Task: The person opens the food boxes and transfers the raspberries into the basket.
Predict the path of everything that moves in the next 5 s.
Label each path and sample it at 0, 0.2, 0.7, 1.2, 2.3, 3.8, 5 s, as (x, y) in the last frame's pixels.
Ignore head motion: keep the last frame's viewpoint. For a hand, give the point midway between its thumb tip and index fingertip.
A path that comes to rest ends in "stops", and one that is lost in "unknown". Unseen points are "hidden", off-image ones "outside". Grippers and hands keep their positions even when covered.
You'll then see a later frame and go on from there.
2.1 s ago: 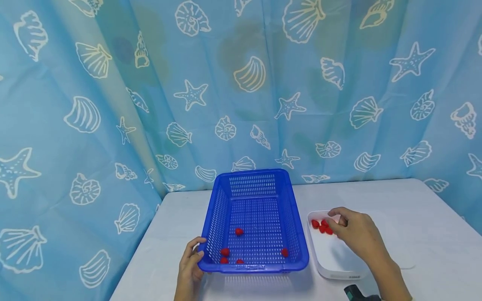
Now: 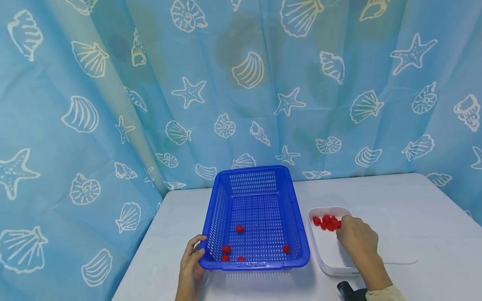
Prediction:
red raspberry: hidden hidden (341, 225) (342, 221) (323, 213) (250, 257) (250, 257)
right hand: (342, 230) (343, 229) (344, 228) (344, 221) (325, 212) (329, 208) (318, 223)

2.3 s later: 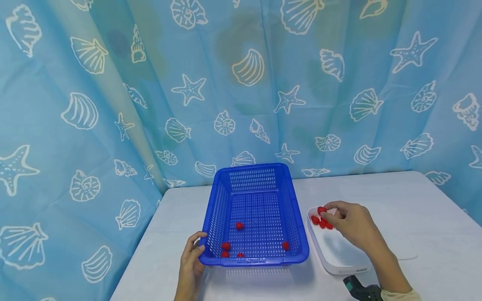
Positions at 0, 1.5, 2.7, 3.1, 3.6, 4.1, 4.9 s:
red raspberry: (322, 211) (249, 254) stops
right hand: (324, 210) (328, 205) (317, 220) stops

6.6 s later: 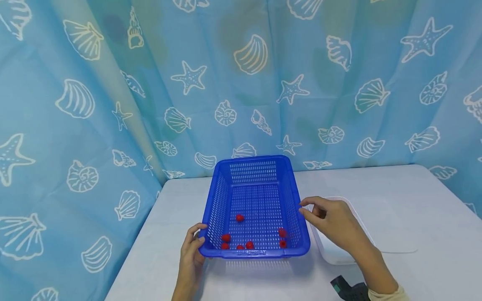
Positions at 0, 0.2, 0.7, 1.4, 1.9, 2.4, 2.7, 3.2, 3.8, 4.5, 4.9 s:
red raspberry: (322, 220) (322, 220) (322, 220) (322, 220) (322, 220) (323, 218) (326, 214) (323, 210) (321, 208) (317, 206) (315, 206)
right hand: (303, 207) (312, 201) (323, 202) (324, 211) (324, 218) (324, 219) (324, 215) (323, 209) (322, 208) (321, 205) (319, 205)

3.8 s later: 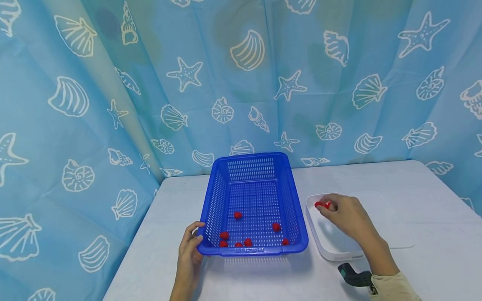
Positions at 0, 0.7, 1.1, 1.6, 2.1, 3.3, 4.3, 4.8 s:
red raspberry: (319, 205) (315, 203) (313, 202) (310, 203) (303, 206) (292, 212) (261, 242) (261, 242)
right hand: (320, 204) (319, 201) (317, 201) (313, 202) (306, 206) (294, 211) (296, 209) (325, 198)

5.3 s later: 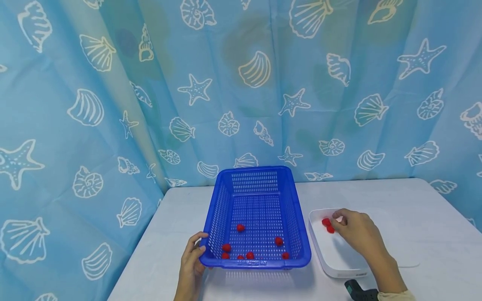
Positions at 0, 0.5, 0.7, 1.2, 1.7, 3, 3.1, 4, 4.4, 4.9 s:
red raspberry: hidden (338, 224) (336, 224) (334, 224) (335, 224) (331, 218) (330, 218) (318, 214) (309, 218) (302, 221)
right hand: (333, 218) (335, 222) (333, 223) (335, 226) (336, 227) (333, 217) (332, 217) (319, 212) (312, 215) (305, 219)

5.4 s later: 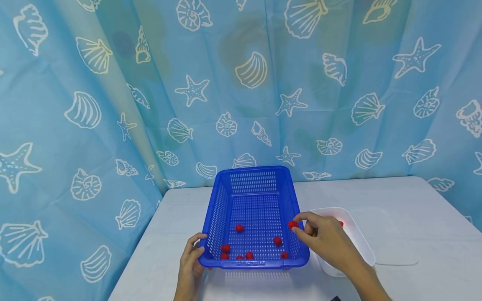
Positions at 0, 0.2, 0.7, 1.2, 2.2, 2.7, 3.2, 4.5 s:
red raspberry: (293, 225) (279, 230) (243, 243) stops
red raspberry: (327, 230) (327, 230) (327, 230) (327, 230) (327, 230) (328, 228) (328, 226) (324, 216)
right hand: (295, 224) (297, 222) (319, 209) (328, 212) (329, 223) (329, 225) (330, 228) (326, 215)

